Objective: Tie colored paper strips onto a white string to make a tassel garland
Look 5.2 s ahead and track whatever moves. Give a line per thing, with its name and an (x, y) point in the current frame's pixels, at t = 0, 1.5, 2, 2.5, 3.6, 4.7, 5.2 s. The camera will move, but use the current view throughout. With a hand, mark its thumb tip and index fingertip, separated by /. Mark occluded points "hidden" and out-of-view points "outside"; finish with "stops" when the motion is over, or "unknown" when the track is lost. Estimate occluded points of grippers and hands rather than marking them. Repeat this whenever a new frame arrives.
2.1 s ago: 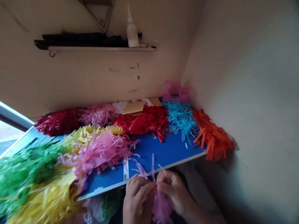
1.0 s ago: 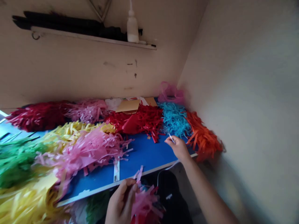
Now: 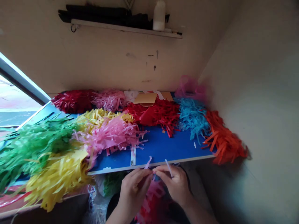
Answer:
pink paper tassel: (153, 190) hidden hidden (147, 187) (147, 185) (151, 201) (140, 211)
white string with stiff tip: (169, 169) hidden hidden (158, 175) (159, 184) (149, 179) hidden

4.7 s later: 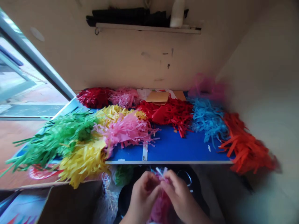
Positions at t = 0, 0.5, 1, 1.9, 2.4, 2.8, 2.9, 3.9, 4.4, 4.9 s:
pink paper tassel: (161, 196) (150, 203) (145, 183) stops
white string with stiff tip: (161, 174) hidden hidden hidden hidden hidden hidden (196, 197) (192, 185) (193, 175)
yellow fringed paper sheet: hidden hidden (81, 163) (86, 167) (87, 163) (81, 140) (73, 123) (174, 145) (165, 149) (167, 148)
left hand: (164, 185)/(160, 185) (150, 185)/(151, 186) (96, 148)/(98, 152) (93, 144)/(96, 142) (98, 145)/(101, 140) (70, 117)/(72, 119) (47, 93)/(47, 94) (165, 154)/(173, 150) (144, 159)/(149, 147) (159, 145)/(157, 150)

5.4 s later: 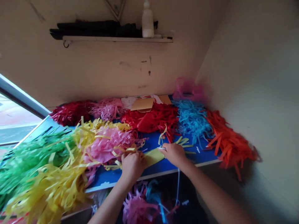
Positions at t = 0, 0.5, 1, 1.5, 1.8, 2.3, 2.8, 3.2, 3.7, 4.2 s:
left hand: (142, 158)/(142, 162) (142, 156)/(141, 157) (149, 164)/(150, 158) (146, 160)/(147, 163) (145, 156)/(143, 163) (148, 160)/(149, 160) (145, 164)/(146, 166) (144, 160)/(144, 163) (149, 161)/(151, 163) (145, 165)/(148, 166)
right hand: (160, 149)/(164, 151) (160, 148)/(164, 150) (167, 154)/(162, 153) (164, 154)/(164, 156) (162, 151)/(165, 154) (161, 155)/(161, 156) (166, 158)/(166, 159) (165, 154)/(167, 155) (162, 157)/(162, 158) (167, 158)/(165, 160)

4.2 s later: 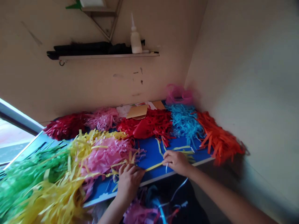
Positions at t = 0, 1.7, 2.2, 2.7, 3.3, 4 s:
white string with stiff tip: (179, 188) (181, 187) (187, 177) (180, 177) (172, 189) (169, 201)
yellow fringed paper sheet: (153, 167) (161, 200) hidden hidden outside outside
left hand: (144, 172)/(146, 173) (155, 200)/(159, 199) unknown
right hand: (164, 163)/(163, 165) (160, 201)/(166, 204) (176, 152)/(175, 153) (174, 149)/(174, 150) (156, 200)/(157, 206) (157, 203)/(160, 211)

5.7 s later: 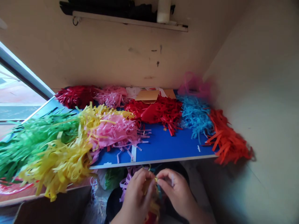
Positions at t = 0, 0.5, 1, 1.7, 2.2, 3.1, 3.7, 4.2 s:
white string with stiff tip: (170, 182) (179, 181) (172, 181) (174, 173) (173, 174) (171, 197) (179, 182) (171, 199)
yellow fringed paper sheet: (152, 194) (152, 193) (154, 197) (153, 197) (154, 198) (153, 207) (154, 201) (155, 192)
left hand: (153, 180)/(154, 182) (155, 180)/(154, 185) (155, 183)/(157, 184) (153, 183)/(156, 182) (154, 186)/(155, 189) (161, 192)/(160, 201) (156, 192)/(156, 197) (156, 191)/(160, 192)
right hand: (158, 179)/(156, 181) (159, 178)/(157, 181) (161, 180)/(159, 183) (158, 180)/(158, 182) (159, 185)/(157, 188) (156, 197)/(161, 198) (157, 189)/(161, 195) (160, 189)/(159, 192)

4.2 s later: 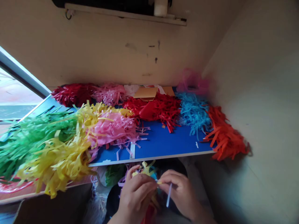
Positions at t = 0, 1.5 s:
white string with stiff tip: (169, 194) (170, 174)
yellow fringed paper sheet: (153, 188) (149, 200)
left hand: (154, 187)/(158, 187) (152, 175)/(151, 174)
right hand: (158, 184)/(157, 187) (158, 179)/(160, 202)

